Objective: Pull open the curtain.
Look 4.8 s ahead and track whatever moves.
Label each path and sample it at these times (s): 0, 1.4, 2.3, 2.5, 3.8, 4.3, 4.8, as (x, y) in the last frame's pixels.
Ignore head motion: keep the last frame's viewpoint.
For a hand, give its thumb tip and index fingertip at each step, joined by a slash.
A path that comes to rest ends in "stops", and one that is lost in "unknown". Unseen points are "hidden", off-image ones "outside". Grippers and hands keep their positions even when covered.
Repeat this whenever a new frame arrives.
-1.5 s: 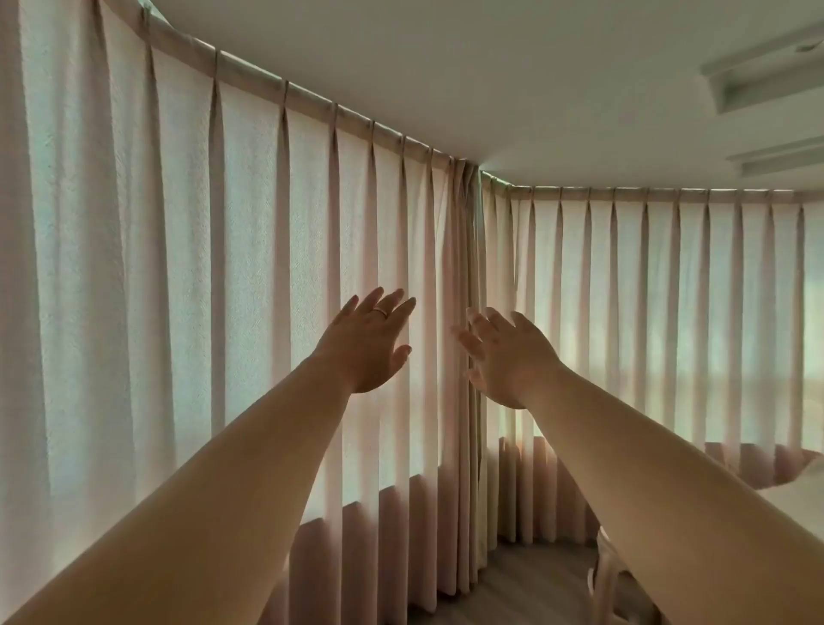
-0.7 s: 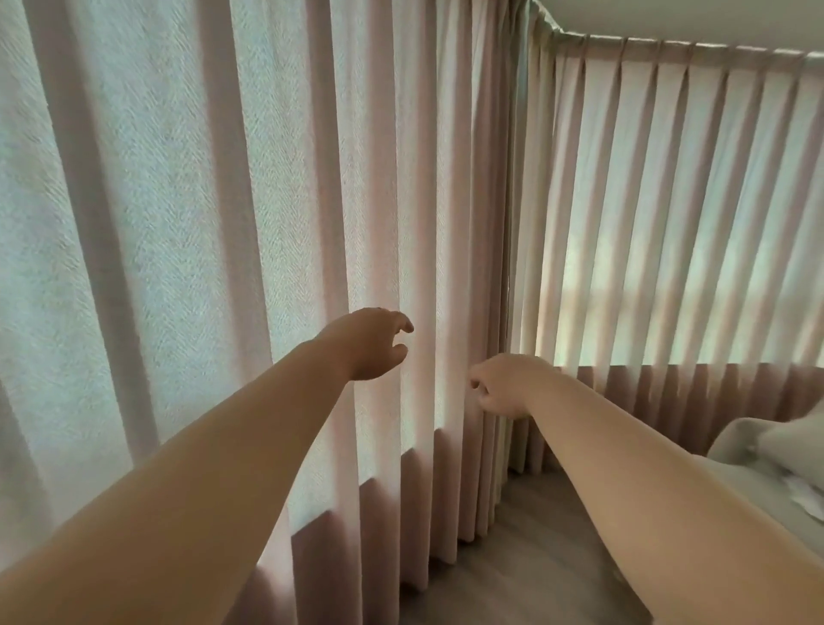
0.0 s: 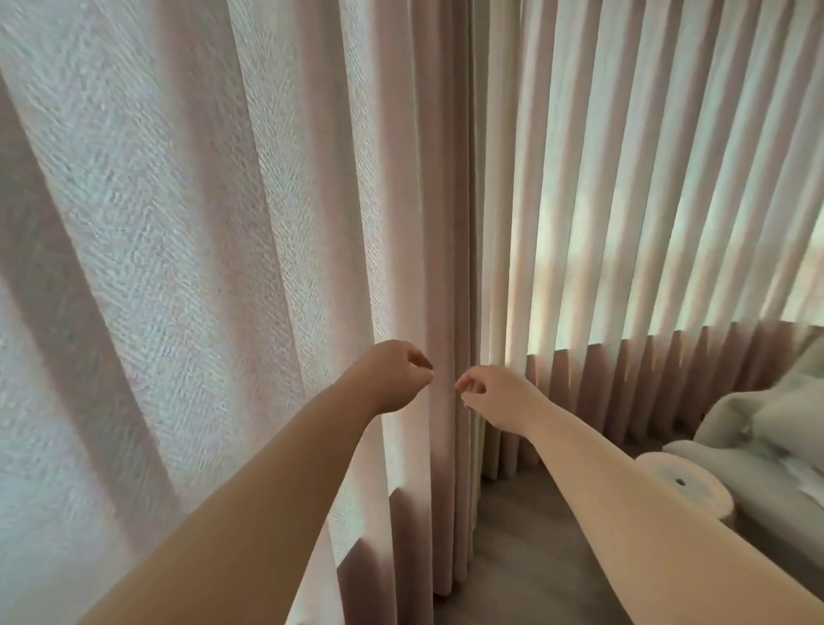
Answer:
pink and grey curtain: (257, 283) (364, 251) (350, 241) (337, 243) outside hidden hidden
left hand: (430, 369)/(436, 367) (446, 267)/(426, 254) (438, 261)/(433, 255) (446, 265)/(430, 245) (263, 314)/(238, 310) (176, 286)/outside unknown
right hand: (466, 389)/(457, 387) (448, 299)/(436, 293) (464, 251)/(466, 235) (447, 237)/(434, 242) (271, 260)/(219, 268) outside outside

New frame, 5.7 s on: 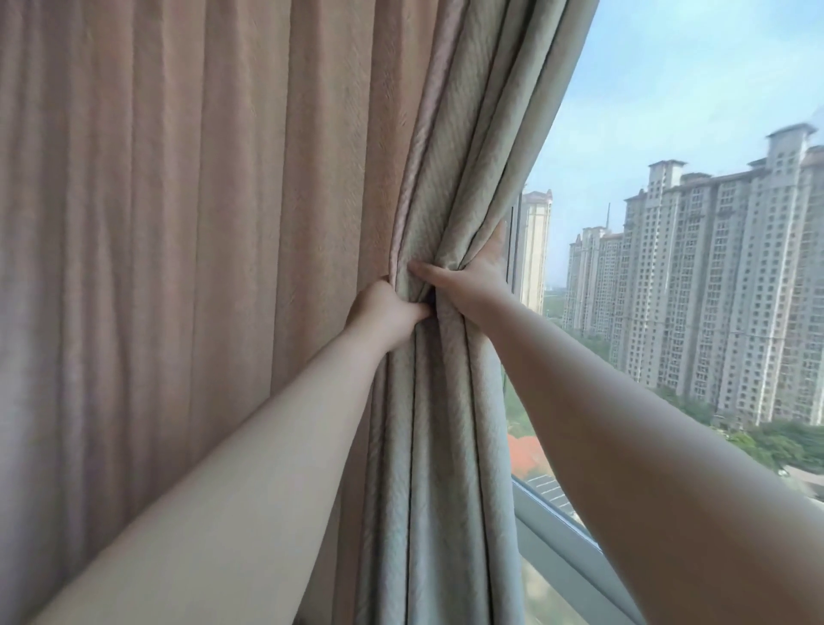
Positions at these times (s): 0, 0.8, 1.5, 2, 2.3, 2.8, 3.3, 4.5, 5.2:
pink and grey curtain: (296, 271) (296, 262) (242, 263) (226, 243) (167, 239) (106, 239) (77, 227) (29, 203) (27, 199)
left hand: (435, 307)/(412, 299) (381, 313)/(370, 301) (288, 277)/(237, 255) (230, 274)/(209, 263) (175, 274)/(112, 230) (121, 262)/(85, 216) (67, 214)/(107, 203) outside/(37, 189) outside/(23, 179)
right hand: (410, 261)/(501, 217) (371, 267)/(421, 258) (268, 260)/(280, 262) (252, 243)/(308, 217) (171, 239)/(230, 214) (94, 232)/(162, 212) (54, 233)/(104, 209) (22, 173)/(36, 144) (9, 165)/(26, 130)

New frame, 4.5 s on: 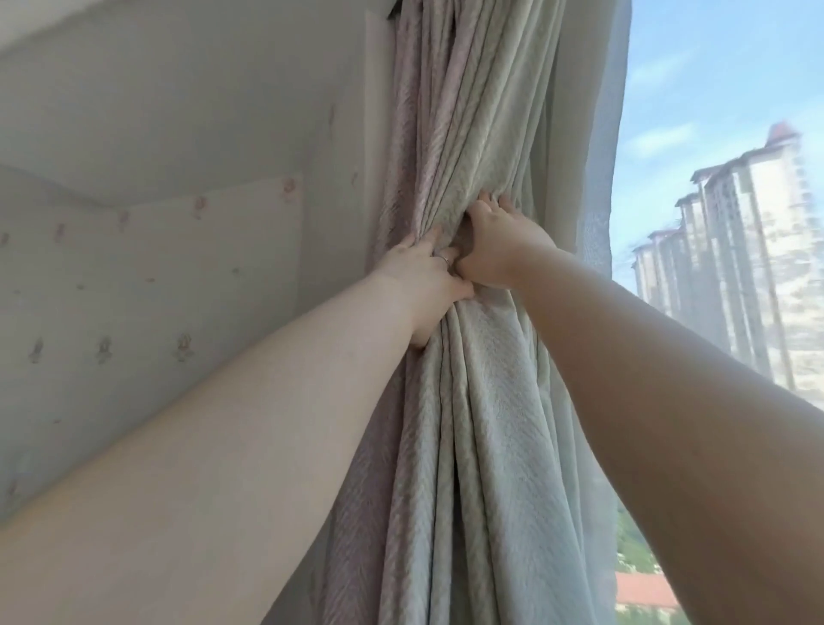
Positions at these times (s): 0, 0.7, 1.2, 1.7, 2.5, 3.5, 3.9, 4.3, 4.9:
pink and grey curtain: (463, 316) (444, 315) (463, 372) (472, 436) hidden hidden hidden hidden hidden
left hand: (424, 324)/(477, 284) (412, 309)/(443, 283) (413, 342)/(457, 328) (574, 558)/(591, 518) unknown
right hand: (458, 260)/(472, 208) (428, 265)/(447, 208) (455, 303)/(467, 242) (584, 527)/(580, 460) unknown

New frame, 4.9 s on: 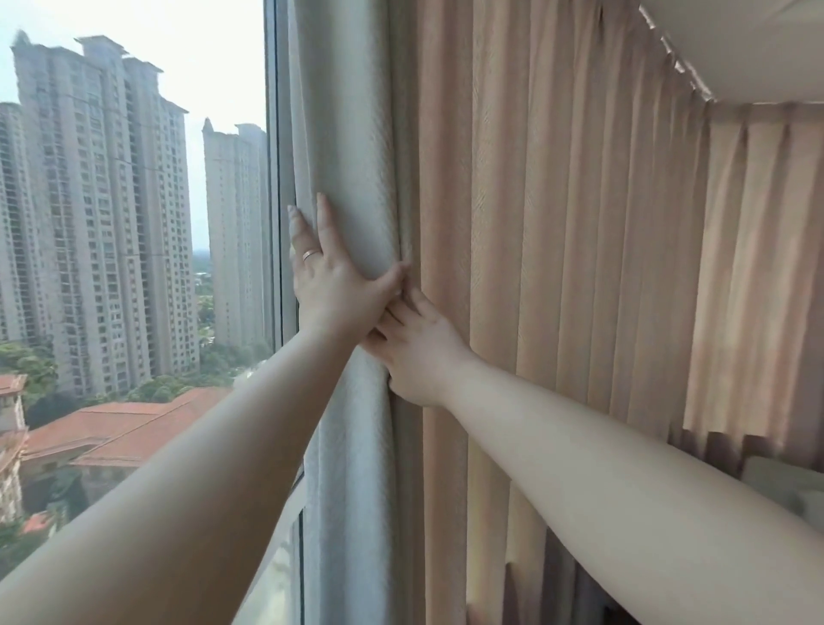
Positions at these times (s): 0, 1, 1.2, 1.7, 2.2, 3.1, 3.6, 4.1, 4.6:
pink and grey curtain: (541, 283) (572, 274) (600, 275) (622, 266) (651, 276) (691, 274) (698, 277) (728, 273) (748, 274)
left hand: (405, 262)/(315, 195) (512, 269)/(478, 249) (530, 265)/(512, 246) (581, 263)/(548, 254) (615, 281)/(587, 261) (650, 280)/(625, 267) (656, 277)/(644, 278) (673, 276)/(659, 276) (692, 276)/(686, 277)
right hand: (388, 352)/(346, 308) (492, 306)/(477, 279) (531, 303)/(519, 285) (588, 269)/(615, 233) (623, 277)/(658, 264) (657, 278)/(673, 276) (663, 278)/(678, 276) (678, 278)/(702, 272) (701, 280)/(727, 269)

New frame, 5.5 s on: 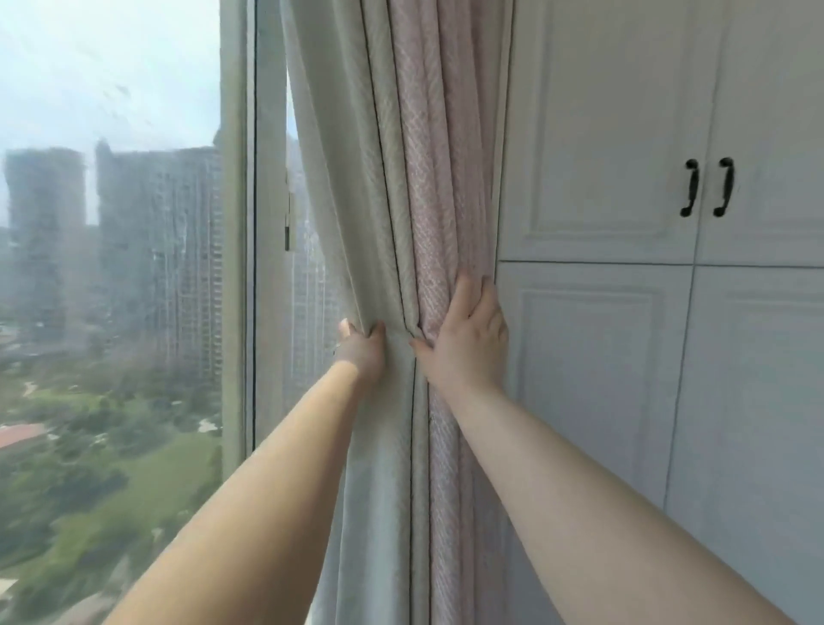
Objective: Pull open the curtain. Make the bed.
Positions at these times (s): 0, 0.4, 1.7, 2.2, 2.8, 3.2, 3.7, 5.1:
pink and grey curtain: (412, 296) (419, 314) (439, 207) (444, 200) (439, 233) (439, 265) (433, 378) hidden
left hand: (378, 320)/(355, 323) (395, 340)/(353, 315) (438, 272)/(443, 196) (463, 255)/(463, 206) (449, 278)/(447, 216) (425, 296)/(425, 246) (430, 397)/(433, 372) unknown
right hand: (409, 338)/(470, 270) (408, 264)/(373, 203) (432, 166)/(421, 119) (447, 182)/(444, 144) (427, 199)/(424, 157) (432, 235)/(421, 203) (480, 400)/(468, 374) unknown

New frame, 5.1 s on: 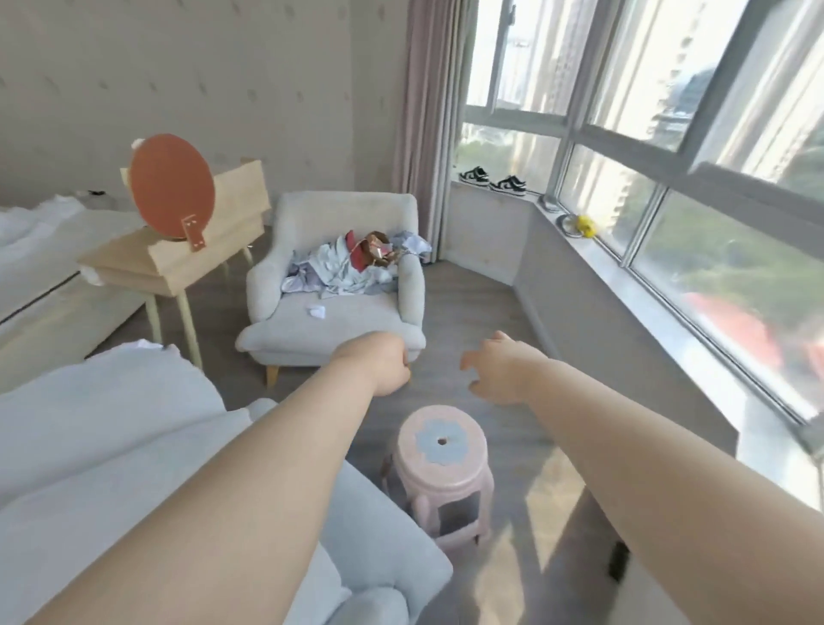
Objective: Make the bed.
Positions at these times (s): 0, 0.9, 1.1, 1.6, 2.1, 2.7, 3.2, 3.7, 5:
left hand: (406, 370)/(404, 367) (481, 267)/(483, 270) (480, 263)/(482, 265) (499, 235)/(497, 239) (487, 205)/(484, 208) (454, 196)/(456, 198) (429, 176)/(430, 176) (383, 174)/(384, 179) (261, 177)/(261, 183)
right hand: (471, 381)/(459, 362) (523, 287)/(515, 285) (516, 280)/(507, 279) (530, 242)/(522, 245) (505, 213)/(499, 215) (474, 190)/(471, 194) (443, 176)/(442, 181) (396, 164)/(395, 169) (264, 171)/(265, 175)

